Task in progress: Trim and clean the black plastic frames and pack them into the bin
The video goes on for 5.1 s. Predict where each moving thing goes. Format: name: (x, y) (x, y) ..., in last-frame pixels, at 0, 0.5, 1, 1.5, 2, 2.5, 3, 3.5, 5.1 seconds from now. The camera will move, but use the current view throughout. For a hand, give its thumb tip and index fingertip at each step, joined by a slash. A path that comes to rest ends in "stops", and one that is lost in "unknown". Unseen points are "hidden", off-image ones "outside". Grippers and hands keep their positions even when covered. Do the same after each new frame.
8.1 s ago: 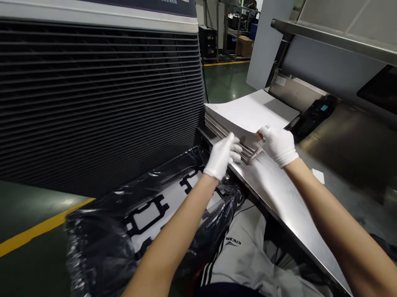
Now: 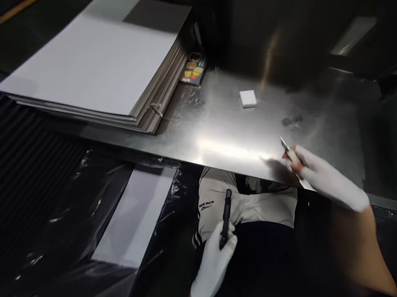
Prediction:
utility knife: (293, 154) (240, 234) (240, 233) (244, 233) (251, 246) (250, 246) (251, 244) (270, 229) (300, 156)
black plastic frame: (226, 219) (236, 220) (237, 219) (237, 219) (231, 226) (230, 226) (229, 225) (227, 223) (244, 140)
left hand: (236, 236)/(234, 232) (243, 238)/(242, 240) (244, 236)/(240, 243) (245, 234)/(241, 240) (246, 243)/(241, 244) (244, 241)/(238, 246) (245, 236)/(237, 248) (244, 231)/(235, 243) (262, 149)/(260, 155)
right hand: (281, 166)/(280, 174) (239, 232)/(238, 238) (239, 231)/(238, 244) (245, 229)/(250, 246) (251, 244)/(250, 255) (250, 243)/(255, 262) (250, 238)/(252, 257) (265, 230)/(269, 247) (301, 161)/(295, 157)

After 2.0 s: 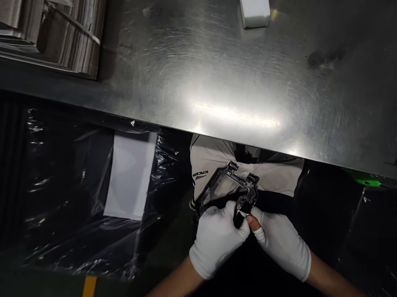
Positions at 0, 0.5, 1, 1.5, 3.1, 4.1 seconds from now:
utility knife: (247, 216) (245, 216) (247, 213) (269, 202) (328, 118) (287, 108)
black plastic frame: (226, 195) (224, 195) (224, 194) (221, 192) (244, 89) (237, 100)
left hand: (241, 214)/(236, 215) (240, 212)/(233, 217) (241, 207)/(232, 218) (239, 203)/(230, 213) (289, 90)/(277, 110) (298, 91)/(282, 110)
right hand: (247, 217)/(245, 221) (245, 215)/(250, 227) (246, 210)/(247, 222) (264, 204)/(266, 218) (329, 126)/(317, 120) (295, 110)/(284, 114)

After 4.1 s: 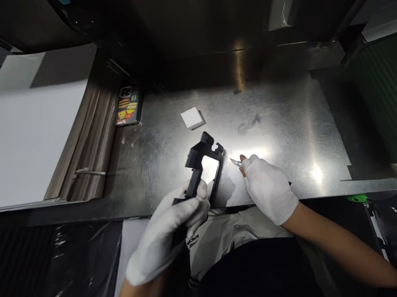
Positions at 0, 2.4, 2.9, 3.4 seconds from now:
black plastic frame: (202, 173) hidden outside hidden

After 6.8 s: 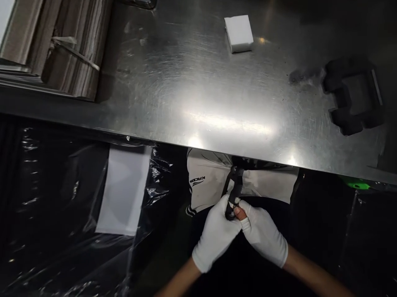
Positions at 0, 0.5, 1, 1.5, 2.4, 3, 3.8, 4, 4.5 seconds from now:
utility knife: (238, 207) (238, 204) (259, 186) (248, 208) (249, 203) (239, 213) (241, 209) (250, 203) (318, 124)
black plastic frame: (234, 193) (231, 193) (232, 194) (209, 188) (214, 192) (217, 196) (218, 197) (215, 197) (177, 152)
left hand: (240, 218)/(240, 212) (243, 213)/(241, 210) (224, 208)/(224, 207) (230, 188)/(228, 189) (236, 207)/(227, 201) (238, 210)/(226, 206) (240, 208)/(226, 211) (236, 204)/(226, 204) (159, 116)/(183, 187)
right hand: (234, 208)/(226, 205) (237, 206)/(231, 212) (247, 188)/(244, 187) (234, 209)/(232, 200) (246, 204)/(247, 208) (238, 213)/(245, 220) (242, 209)/(247, 222) (250, 205)/(250, 213) (308, 134)/(303, 135)

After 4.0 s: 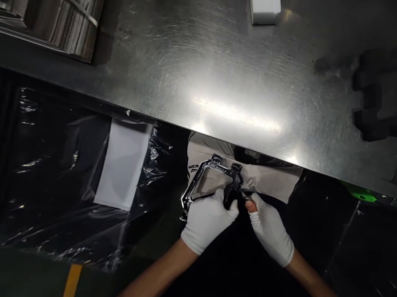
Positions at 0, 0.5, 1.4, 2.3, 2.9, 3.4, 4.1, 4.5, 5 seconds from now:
white sponge block: (265, 9) (265, 9) (265, 9) outside (197, 162) (190, 177) (196, 158) (176, 209) (187, 192)
utility knife: (247, 198) (343, 122) (270, 107) (288, 99) stops
black plastic frame: (212, 186) (149, 137) (242, 88) (124, 187) (177, 189) (178, 185) (174, 190) (172, 170) (171, 186)
right hand: (247, 200)/(246, 208) (329, 133)/(321, 134) (276, 115)/(268, 110) outside (179, 181)/(159, 162) (174, 185)/(159, 177) (176, 175)/(159, 154) (152, 226)/(137, 213) (161, 221)/(119, 207)

